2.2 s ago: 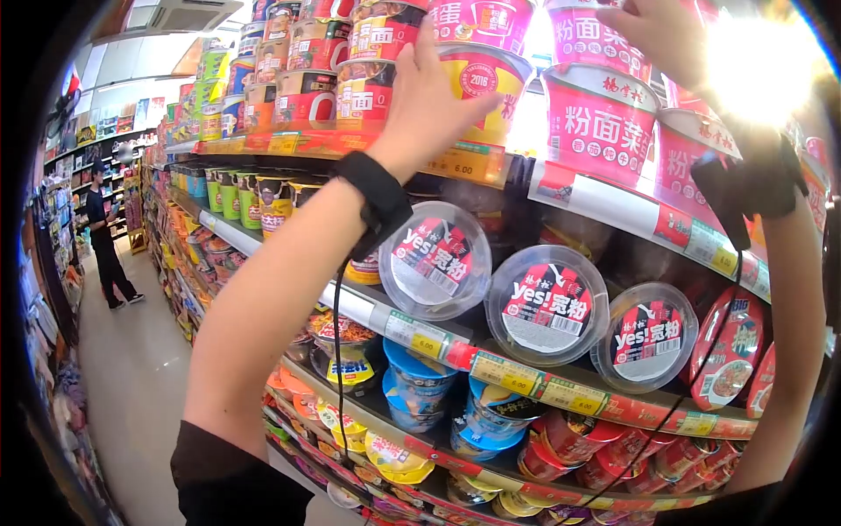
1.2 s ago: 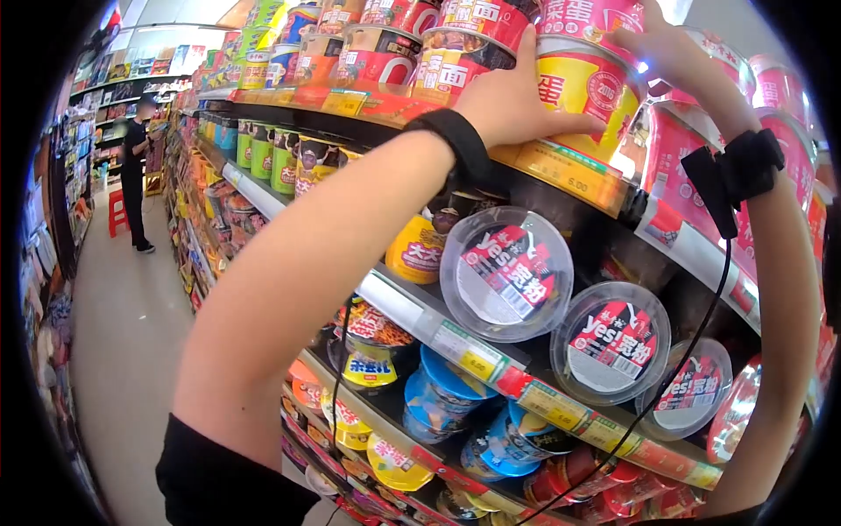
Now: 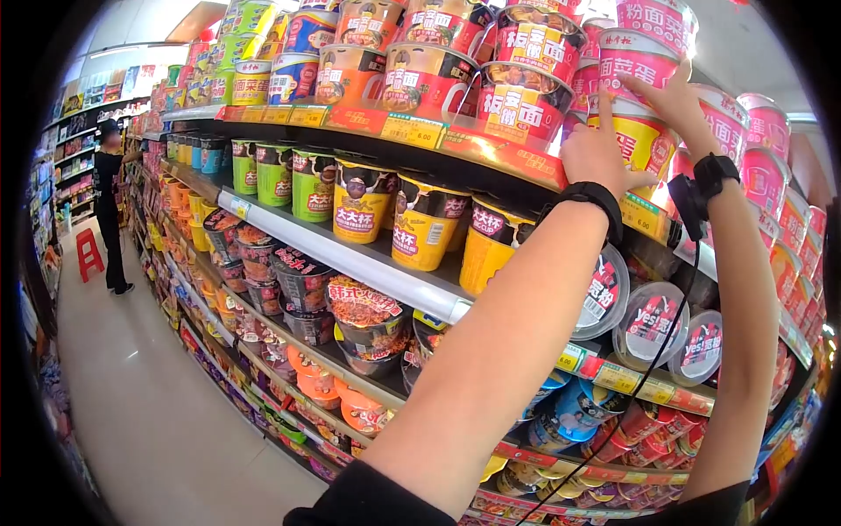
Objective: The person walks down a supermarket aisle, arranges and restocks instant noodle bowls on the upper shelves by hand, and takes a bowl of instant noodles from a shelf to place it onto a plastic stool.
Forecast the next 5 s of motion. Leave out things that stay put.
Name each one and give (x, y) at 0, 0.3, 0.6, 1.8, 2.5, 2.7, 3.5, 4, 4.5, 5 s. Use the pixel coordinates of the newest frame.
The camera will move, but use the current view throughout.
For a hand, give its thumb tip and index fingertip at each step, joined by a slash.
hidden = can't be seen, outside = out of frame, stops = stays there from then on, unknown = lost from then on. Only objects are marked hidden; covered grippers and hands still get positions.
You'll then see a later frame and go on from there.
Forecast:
yellow instant noodle bowl: (633, 142) (633, 141) (632, 141) (634, 139) (640, 147) (642, 148) (604, 78) outside outside (432, 4)
stack of two pink noodle bowls: (647, 45) (647, 44) (648, 45) (634, 70) (641, 76) (651, 78) (653, 77) (654, 77) (642, 96) (636, 109)
left hand: (648, 184)/(590, 92) (648, 183)/(590, 91) (644, 189)/(591, 93) (643, 163)/(603, 74) (649, 168)/(612, 88) (658, 173)/(611, 91) (636, 91)/(546, 5) (499, 9)/outside outside (469, 12)/outside
right hand: (622, 78)/(680, 59) (619, 79)/(680, 61) (616, 72)/(687, 49) (620, 73)/(694, 61) (629, 68)/(690, 56) (642, 58)/(704, 52) (666, 16)/(746, 36) (638, 77)/(715, 84) (607, 119)/(681, 108) (600, 139)/(673, 118)

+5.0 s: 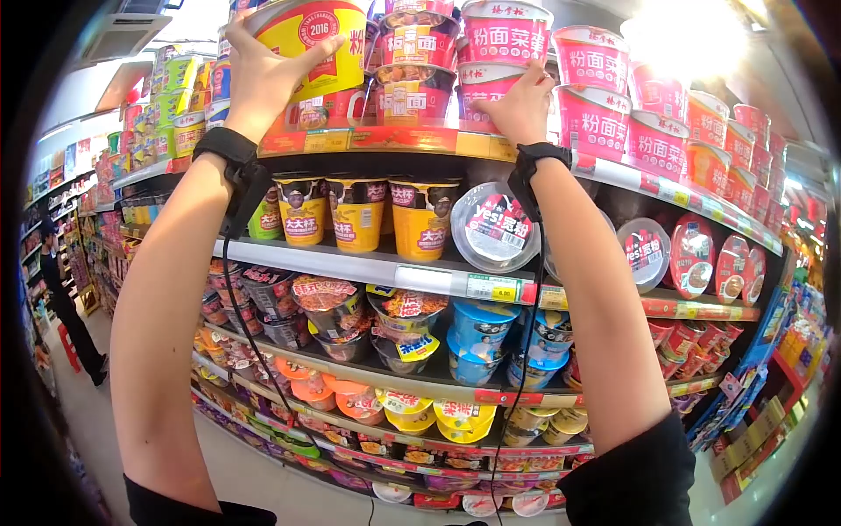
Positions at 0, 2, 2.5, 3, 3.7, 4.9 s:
yellow instant noodle bowl: (310, 49) hidden hidden hidden (185, 101) hidden

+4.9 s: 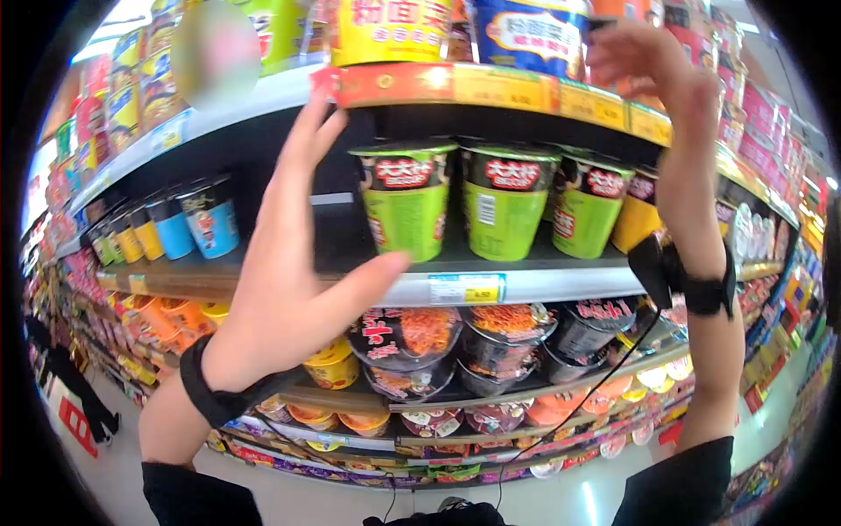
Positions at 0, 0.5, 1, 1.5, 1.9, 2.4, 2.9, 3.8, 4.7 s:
left hand: (397, 251)/(325, 98) (416, 431)/(434, 380) (609, 449)/(600, 407) (714, 453)/(721, 420) (736, 427)/(742, 400) (750, 382)/(752, 362) (765, 362)/(763, 345) (775, 348)/(772, 335) (769, 309)/(761, 298)
right hand: (652, 78)/(611, 48) (700, 398)/(707, 380) (758, 465)/(756, 461) unknown

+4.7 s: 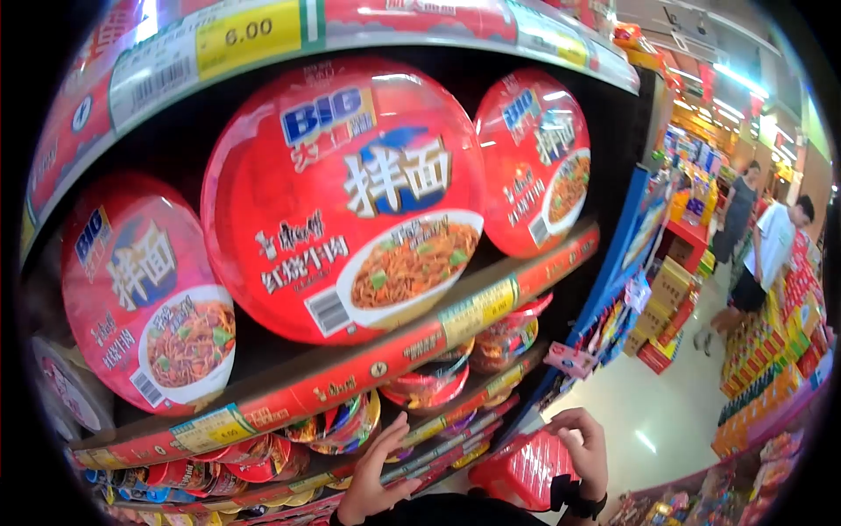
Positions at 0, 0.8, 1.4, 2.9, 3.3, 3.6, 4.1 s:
red beef noodle bowl: (427, 366) (429, 375) (443, 381) (545, 469) (608, 454) (631, 440) (594, 445)
left hand: (422, 479)/(407, 426) (457, 443)/(376, 390) (451, 482)/(398, 416) outside/(493, 460) (580, 500)/(572, 437) (616, 473)/(611, 421) (594, 442)/(586, 433)
right hand: (557, 434)/(555, 422) (504, 402)/(478, 342) (508, 416)/(491, 355) (569, 507)/(591, 464) (631, 486)/(648, 449) (649, 464)/(657, 442) (612, 455)/(605, 452)

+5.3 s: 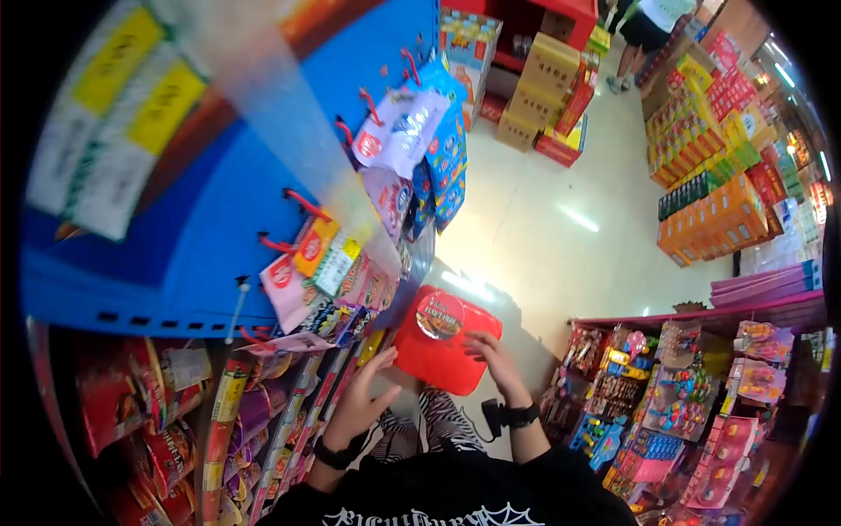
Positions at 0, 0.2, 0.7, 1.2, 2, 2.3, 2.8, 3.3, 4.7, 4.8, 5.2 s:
red beef noodle bowl with yellow patch: (145, 521) (145, 521) (145, 521) (145, 521) (145, 521) (151, 525) outside (164, 525) (396, 462) (428, 430) (485, 348)
left hand: (399, 389)/(391, 349) (362, 434)/(350, 387) (256, 513)/(229, 481) outside/(189, 515) outside outside outside outside outside/(320, 466) (396, 504)/(349, 434) (452, 390)/(436, 349)
right hand: (474, 343)/(465, 334) (428, 368)/(417, 357) (317, 448)/(304, 431) (240, 515)/(214, 494) outside/(156, 513) outside/(141, 500) outside/(141, 506) outside/(170, 520) outside/(486, 458) (483, 510)/(503, 425) (517, 371)/(525, 344)

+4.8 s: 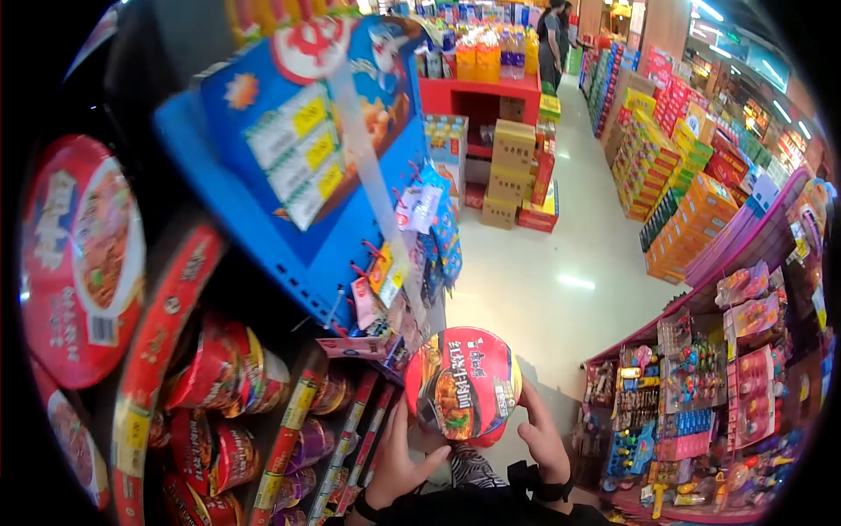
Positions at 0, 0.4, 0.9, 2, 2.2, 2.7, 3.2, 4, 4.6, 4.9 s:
red beef noodle bowl with yellow patch: (463, 383) (497, 360) (482, 378) (462, 359) stops
red beef noodle bowl with yellow patch: (204, 510) (204, 510) (204, 510) (204, 510) (204, 510) (204, 510) (204, 510) (204, 517) outside outside
left hand: (449, 447)/(407, 393) (478, 387)/(460, 364) (471, 378)/(463, 379) (413, 381)/(389, 360) (380, 404)/(350, 379) (307, 487)/(261, 467) outside outside outside outside
right hand: (516, 424)/(515, 373) (525, 365)/(527, 348) (502, 372)/(502, 370) (446, 365)/(440, 357) (418, 393)/(404, 380) (344, 462)/(315, 438) (281, 512)/(256, 487) outside/(211, 500) outside/(220, 509) outside/(233, 518)

